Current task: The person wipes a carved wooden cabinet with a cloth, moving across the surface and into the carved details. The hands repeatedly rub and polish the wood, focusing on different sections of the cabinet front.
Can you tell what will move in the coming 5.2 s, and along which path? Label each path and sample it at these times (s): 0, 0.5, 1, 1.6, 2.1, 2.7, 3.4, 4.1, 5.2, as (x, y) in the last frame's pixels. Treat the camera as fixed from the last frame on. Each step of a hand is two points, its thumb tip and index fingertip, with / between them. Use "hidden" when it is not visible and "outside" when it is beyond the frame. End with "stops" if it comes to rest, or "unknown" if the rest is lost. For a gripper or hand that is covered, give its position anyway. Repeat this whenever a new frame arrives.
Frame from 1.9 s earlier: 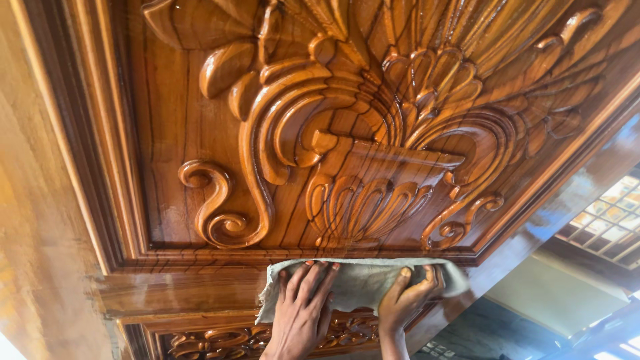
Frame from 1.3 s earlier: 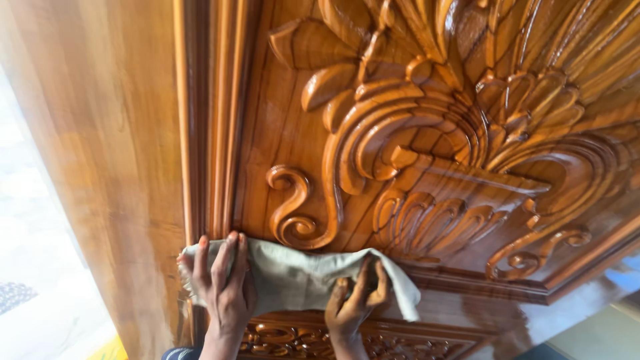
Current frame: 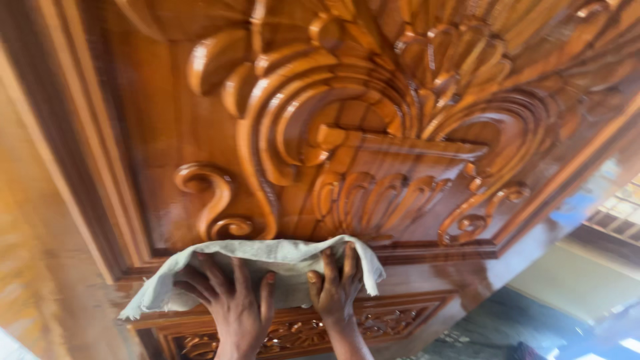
pale grey-green cloth: (270, 265) (389, 270) (287, 275) (201, 274) (298, 271) (474, 264) (307, 276) (369, 301) (258, 284)
left hand: (271, 277)/(236, 249) (386, 319)/(380, 270) (279, 295)/(269, 276) (179, 279)/(146, 266) (284, 283)/(283, 261) (440, 303)/(465, 269) (291, 285)/(289, 266) (369, 327)/(367, 302) (220, 314)/(172, 294)
right hand: (312, 274)/(327, 248) (434, 268)/(444, 267) (321, 274)/(329, 270) (247, 274)/(259, 257) (341, 266)/(354, 256) (487, 270)/(502, 258) (334, 276)/(349, 268) (380, 297)/(405, 283) (252, 284)/(263, 261)

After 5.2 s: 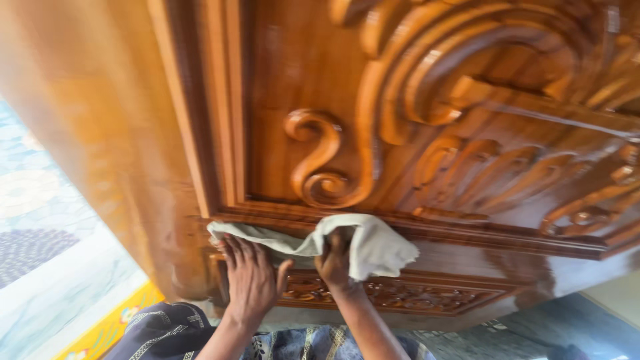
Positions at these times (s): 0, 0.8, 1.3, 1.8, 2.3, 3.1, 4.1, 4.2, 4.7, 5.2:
pale grey-green cloth: (325, 240) (243, 240) (316, 242) (492, 269) (368, 250) (367, 255) (534, 275) (477, 269) (312, 258) (265, 283)
left hand: (288, 260)/(248, 233) (179, 233)/(165, 221) (259, 229)/(252, 222) (431, 282)/(444, 253) (332, 245)/(331, 235) (352, 269)/(356, 250) (491, 302)/(521, 269) (445, 292)/(471, 261) (293, 276)/(290, 242) (277, 292)/(260, 271)
right hand: (319, 239)/(333, 219) (249, 230)/(252, 217) (358, 243)/(365, 232) (549, 265)/(564, 268) (423, 250)/(433, 244) (364, 250)/(365, 232) (501, 261)/(513, 250) (460, 256)/(470, 244) (305, 254)/(308, 234) (272, 284)/(270, 263)

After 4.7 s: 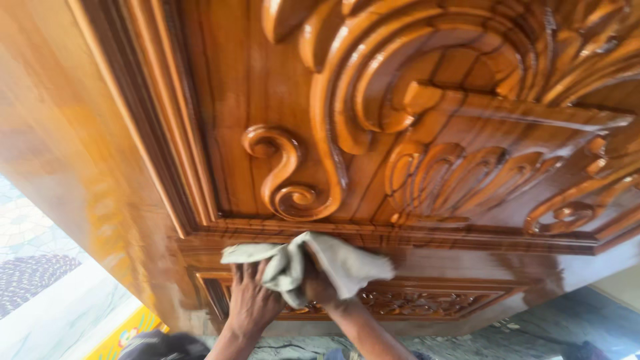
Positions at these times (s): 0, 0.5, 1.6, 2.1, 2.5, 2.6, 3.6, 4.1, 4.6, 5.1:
pale grey-green cloth: (305, 265) (258, 292) (332, 297) (251, 286) (343, 277) (364, 279) outside (511, 311) (384, 298) (342, 286)
left hand: (288, 284)/(282, 250) (272, 301)/(254, 280) (304, 329)/(296, 289) (260, 318)/(248, 276) (332, 306)/(300, 273) (350, 309)/(321, 280) (595, 328)/(608, 283) (395, 289)/(406, 261) (375, 323)/(379, 302) (348, 301)/(346, 270)
right hand: (297, 261)/(299, 241) (265, 294)/(262, 272) (368, 292)/(380, 287) (265, 305)/(267, 281) (374, 280)/(397, 262) (400, 279)/(425, 264) outside (454, 276)/(476, 262) (398, 293)/(391, 267) (413, 319)/(392, 295)

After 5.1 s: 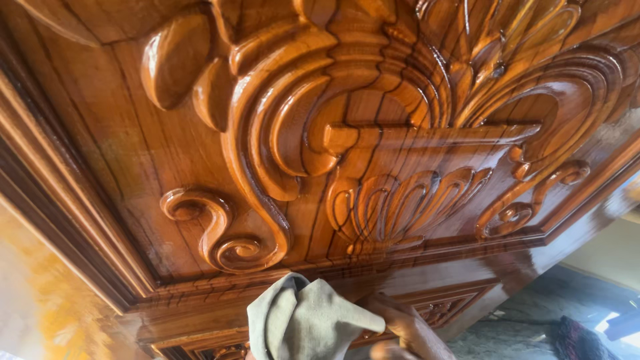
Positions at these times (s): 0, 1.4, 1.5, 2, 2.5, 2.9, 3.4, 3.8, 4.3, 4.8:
pale grey-green cloth: (305, 320) (389, 283) (378, 284) (373, 255) (403, 251) (454, 239) (367, 235) (461, 221) (380, 255) (404, 208)
left hand: (313, 334)/(308, 301) (330, 259)/(324, 223) (318, 266)/(310, 227) (305, 273)/(299, 246) (302, 269)/(294, 239) (300, 276)/(298, 247) (327, 284)/(309, 243) (328, 261)/(257, 212) (312, 270)/(238, 219) (329, 282)/(248, 216)
right hand: (376, 338)/(357, 316) (410, 261)/(428, 252) (326, 263)/(336, 244) (291, 268)/(307, 234) (399, 229)/(429, 203) (418, 222)/(434, 202) (366, 238)/(379, 210) (434, 201)/(468, 170) (326, 253)/(331, 221) (357, 212)/(384, 170)

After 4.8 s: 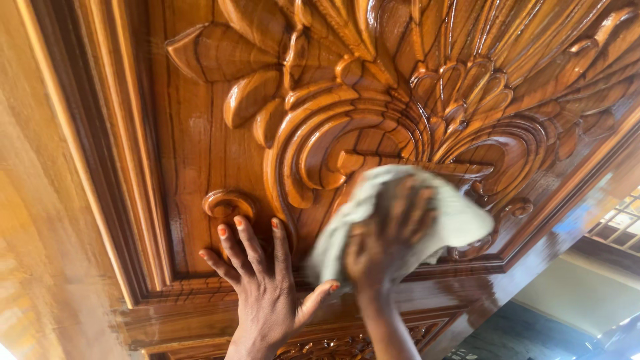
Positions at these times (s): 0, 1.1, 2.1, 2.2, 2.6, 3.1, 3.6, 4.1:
pale grey-green cloth: (395, 222) (340, 232) (351, 261) (351, 240) (353, 273) (356, 276) (373, 275) (394, 274)
left hand: (333, 282)/(271, 221) (315, 290)/(248, 231) (324, 287)/(271, 220) stops
right hand: (356, 225)/(379, 191) (314, 231)/(331, 196) (308, 266)/(329, 232) (304, 251)/(328, 216) (319, 279)/(346, 242) (329, 272)/(363, 241) (354, 268)/(387, 241) (377, 264)/(411, 241)

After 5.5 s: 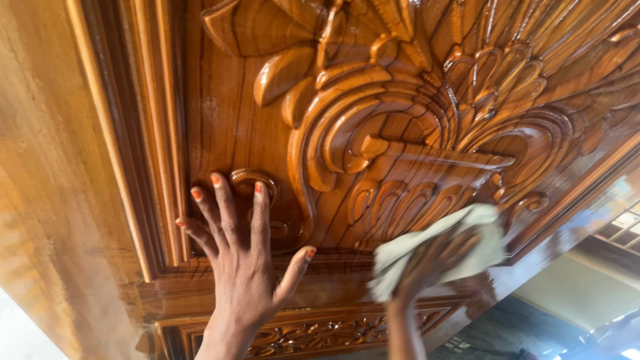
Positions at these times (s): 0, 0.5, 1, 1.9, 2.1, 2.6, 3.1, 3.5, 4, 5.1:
pale grey-green cloth: (438, 248) (325, 260) (260, 250) (394, 191) (331, 157) (392, 197) (250, 43) (381, 161) (298, 115) (255, 214)
left hand: (311, 248)/(255, 188) (398, 314)/(385, 251) (282, 225)/(254, 195) (438, 218)/(470, 173) (361, 163)/(377, 116) (446, 217)/(450, 178) (304, 54)/outside (422, 176)/(412, 157) (343, 130)/(317, 48) (307, 210)/(278, 170)
right hand: (394, 214)/(436, 193) (347, 235)/(374, 203) (433, 244)/(466, 217) (431, 247)/(456, 224) (435, 249)/(461, 223) (436, 250)/(462, 225) (438, 253)/(464, 227) (438, 251)/(463, 227) stops

